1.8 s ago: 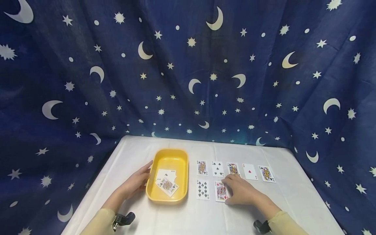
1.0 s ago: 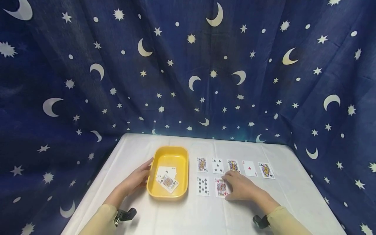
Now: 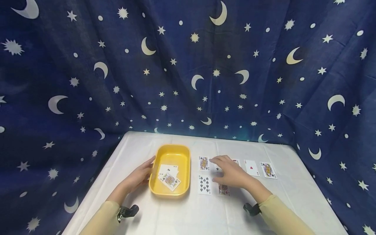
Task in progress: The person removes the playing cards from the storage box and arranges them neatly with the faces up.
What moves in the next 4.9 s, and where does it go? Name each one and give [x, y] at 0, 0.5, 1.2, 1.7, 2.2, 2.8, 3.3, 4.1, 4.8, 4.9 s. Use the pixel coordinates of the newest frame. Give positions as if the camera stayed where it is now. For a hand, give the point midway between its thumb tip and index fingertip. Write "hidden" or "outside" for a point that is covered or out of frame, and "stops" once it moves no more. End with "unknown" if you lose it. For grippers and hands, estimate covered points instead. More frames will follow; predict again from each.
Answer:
jack of spades playing card: [170, 180] [170, 180] [169, 181] [168, 180] [169, 179] [170, 179] [170, 179] [198, 158] [232, 166] [234, 169]
right hand: [212, 171] [184, 169] [174, 180] [171, 182] [173, 182] [173, 181] [174, 181] [201, 159] [235, 168] [238, 170]

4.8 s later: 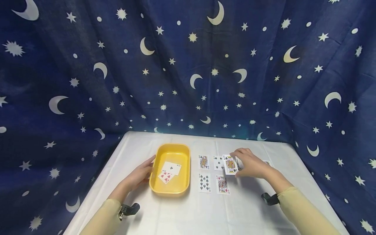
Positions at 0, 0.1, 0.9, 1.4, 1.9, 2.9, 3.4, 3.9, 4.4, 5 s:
jack of spades playing card: [231, 164] [233, 167] [241, 182] [241, 185] stops
right hand: [234, 166] [237, 168] [245, 184] [245, 188] [244, 188] [245, 189] [244, 188] [237, 170] [208, 159] [178, 164]

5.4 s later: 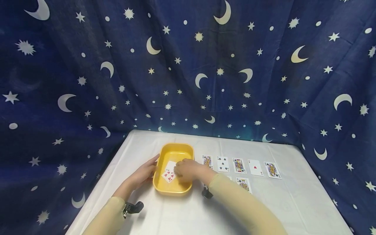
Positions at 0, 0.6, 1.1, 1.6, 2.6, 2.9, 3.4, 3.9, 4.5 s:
ace of clubs playing card: [173, 167] [172, 169] [173, 172] [172, 173] [172, 173] [173, 173] stops

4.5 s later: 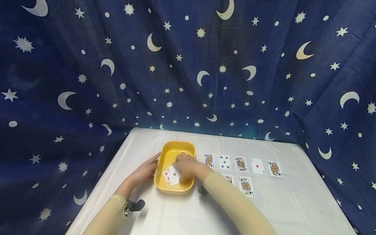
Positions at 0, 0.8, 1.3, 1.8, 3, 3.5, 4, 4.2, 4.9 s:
ace of clubs playing card: [175, 174] [183, 162] [217, 161] [253, 174] [266, 189] stops
right hand: [178, 176] [183, 163] [221, 160] [257, 174] [271, 191] [271, 192] [265, 185] [257, 176] [202, 167]

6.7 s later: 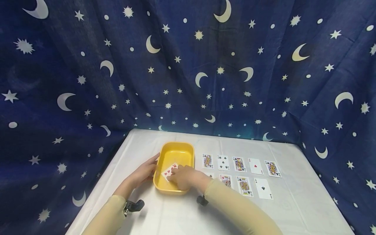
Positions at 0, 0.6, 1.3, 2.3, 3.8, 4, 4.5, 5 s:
eight of hearts playing card: [172, 172] [172, 173] [171, 173] [170, 173] [170, 174] [170, 174] [180, 163] [215, 158]
right hand: [173, 183] [173, 181] [174, 182] [173, 177] [172, 177] [173, 177] [182, 164] [219, 158]

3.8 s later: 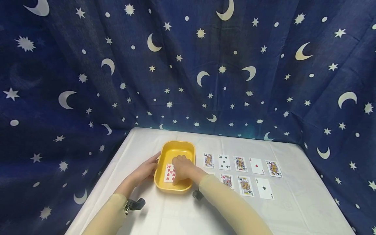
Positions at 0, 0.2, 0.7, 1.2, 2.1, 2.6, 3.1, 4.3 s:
eight of hearts playing card: [170, 173] [170, 173] [181, 162] [216, 157] [261, 173] [275, 184] [281, 189] [283, 190]
right hand: [173, 176] [173, 176] [183, 164] [220, 157] [266, 175] [280, 186] [286, 192] [287, 193]

